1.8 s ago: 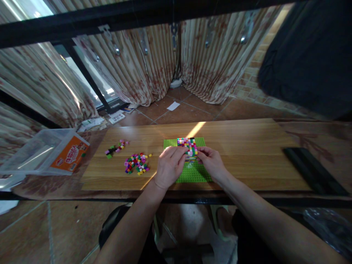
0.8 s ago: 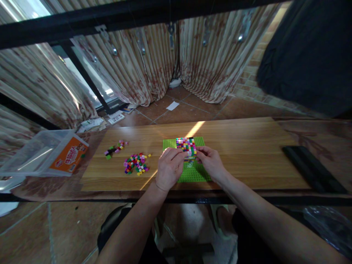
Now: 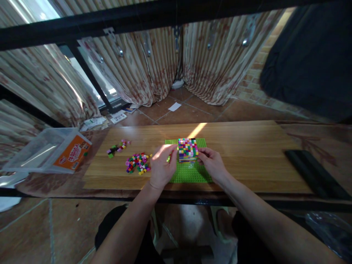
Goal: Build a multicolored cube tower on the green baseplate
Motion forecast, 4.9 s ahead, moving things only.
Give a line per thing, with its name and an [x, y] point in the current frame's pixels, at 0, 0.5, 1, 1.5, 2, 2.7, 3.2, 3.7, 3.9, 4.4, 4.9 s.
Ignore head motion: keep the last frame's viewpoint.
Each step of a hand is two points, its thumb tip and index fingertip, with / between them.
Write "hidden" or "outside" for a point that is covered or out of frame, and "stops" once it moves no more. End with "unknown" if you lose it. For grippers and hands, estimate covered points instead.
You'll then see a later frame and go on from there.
small toy brick: hidden hidden hidden [161, 153] [181, 154] [183, 152] [183, 153] [184, 153] hidden hidden hidden
left hand: [176, 151]/[178, 147] [149, 159]/[153, 159] [147, 158]/[150, 157] [161, 154]/[163, 154] [180, 157]/[183, 155] [184, 154]/[184, 154] [183, 155]/[185, 155] [183, 158]/[187, 155] [183, 157]/[187, 155] [180, 158]/[184, 152] [153, 158]/[157, 158]

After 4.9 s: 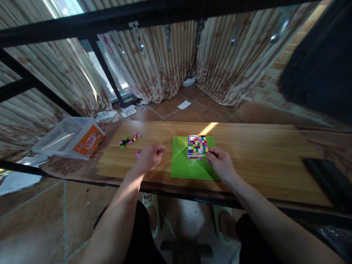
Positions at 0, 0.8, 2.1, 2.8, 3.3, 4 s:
small yellow-green toy brick: hidden hidden [183, 146] [191, 150] stops
left hand: [163, 152]/[167, 152] [157, 160]/[158, 164] [182, 147]/[184, 145] [193, 151]/[195, 151] [193, 150]/[194, 148] [193, 150]/[192, 147]

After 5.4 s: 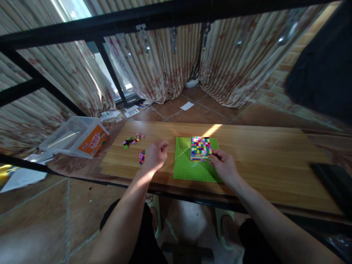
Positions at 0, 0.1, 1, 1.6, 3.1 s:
small toy brick: hidden hidden hidden [172, 153] [192, 152]
left hand: [166, 148]/[169, 147] [160, 152]/[164, 153] [159, 162]/[160, 165] [172, 155]/[173, 156] [191, 155]/[194, 156]

